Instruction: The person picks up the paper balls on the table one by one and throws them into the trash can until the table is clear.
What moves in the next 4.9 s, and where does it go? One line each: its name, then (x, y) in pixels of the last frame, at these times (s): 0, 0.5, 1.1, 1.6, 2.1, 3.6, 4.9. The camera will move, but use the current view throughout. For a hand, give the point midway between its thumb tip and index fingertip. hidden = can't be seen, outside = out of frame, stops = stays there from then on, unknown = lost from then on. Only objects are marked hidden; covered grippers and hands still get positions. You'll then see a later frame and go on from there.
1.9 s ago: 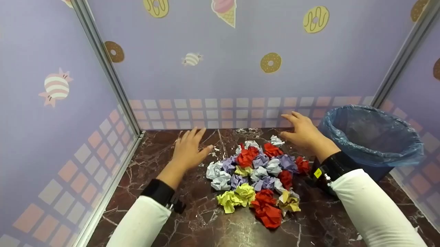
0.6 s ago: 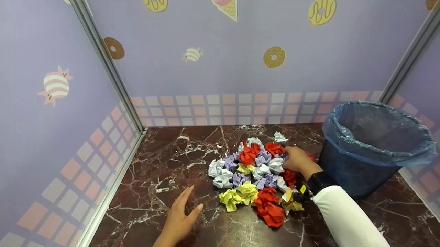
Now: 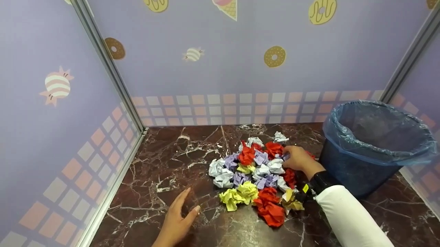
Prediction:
purple crumpled paper ball: (286, 157) (284, 153) (282, 147) (282, 145) (282, 142) (332, 101) (377, 113)
right hand: (282, 157) (281, 154) (279, 146) (281, 143) (282, 140) (331, 99) (375, 109)

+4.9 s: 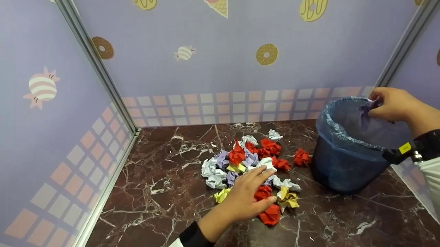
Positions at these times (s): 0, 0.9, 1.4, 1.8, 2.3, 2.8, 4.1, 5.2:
red crumpled paper ball: (236, 154) (236, 154) (236, 154) (236, 154) (236, 154) (236, 154) (232, 156) (237, 142)
yellow crumpled paper ball: (236, 167) (236, 167) (236, 167) (236, 167) (236, 167) (236, 167) (231, 170) (247, 159)
left hand: (273, 181) (249, 181) (231, 188) (212, 192) (191, 197) (181, 199) (171, 198) (187, 166)
right hand: (366, 105) (342, 96) (295, 95) (264, 103) (240, 123) (227, 149) (230, 158) (234, 144)

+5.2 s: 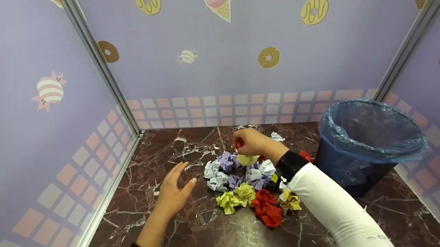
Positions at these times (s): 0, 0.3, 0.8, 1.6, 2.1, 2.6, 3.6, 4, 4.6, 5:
red crumpled paper ball: (239, 144) (240, 145) (252, 135) (314, 102) (357, 101) (372, 115) hidden hidden hidden hidden
yellow crumpled paper ball: (247, 159) (242, 170) stops
left hand: (190, 167) (196, 166) (212, 159) (252, 156) (274, 163) (293, 176) (262, 167) (235, 159) (217, 158) (215, 161)
right hand: (236, 146) (238, 146) (250, 138) (310, 105) (350, 105) (365, 117) (345, 108) (318, 117) (262, 172) (247, 189)

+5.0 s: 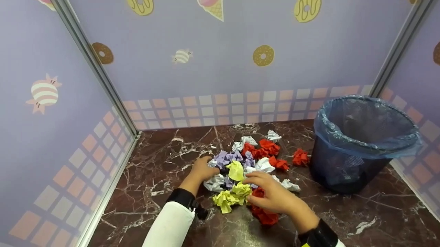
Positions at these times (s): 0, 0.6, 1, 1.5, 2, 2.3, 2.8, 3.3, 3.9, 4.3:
white crumpled paper ball: (212, 164) (210, 164) (207, 162) (217, 143) (253, 120) (283, 114) (326, 104) (363, 111) (360, 141) (360, 141)
left hand: (212, 161) (209, 166) (207, 163) (218, 144) (254, 121) (282, 115) (324, 106) (359, 111) (375, 114) (363, 112)
right hand: (243, 188) (241, 192) (245, 190) (251, 185) (271, 184) (285, 185) (293, 192) stops

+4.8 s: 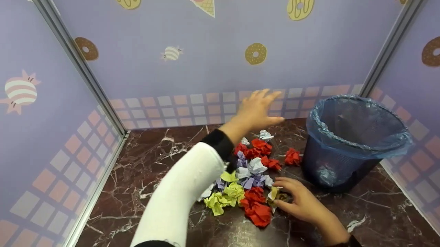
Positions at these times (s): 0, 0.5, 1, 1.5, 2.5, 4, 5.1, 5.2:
white crumpled paper ball: (206, 191) (206, 191) (206, 191) (206, 191) (190, 199) hidden (314, 99) (324, 97)
left hand: (281, 103) (208, 125) (171, 153) (153, 179) (144, 190) (171, 185) (226, 180) (227, 180)
right hand: (270, 191) (238, 182) (206, 173) (190, 182) (189, 200) (203, 170) (308, 101) (316, 99)

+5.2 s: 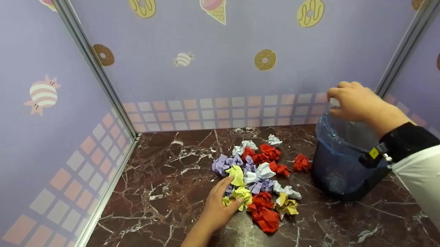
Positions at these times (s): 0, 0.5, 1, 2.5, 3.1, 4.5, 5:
white crumpled paper ball: (333, 103) (354, 102) (353, 106) hidden hidden hidden hidden
left hand: (235, 184) (234, 185) (232, 186) (183, 190) (170, 195) (167, 201) (169, 200)
right hand: (326, 105) (344, 103) (343, 106) (245, 133) (209, 183) (213, 209) (212, 209)

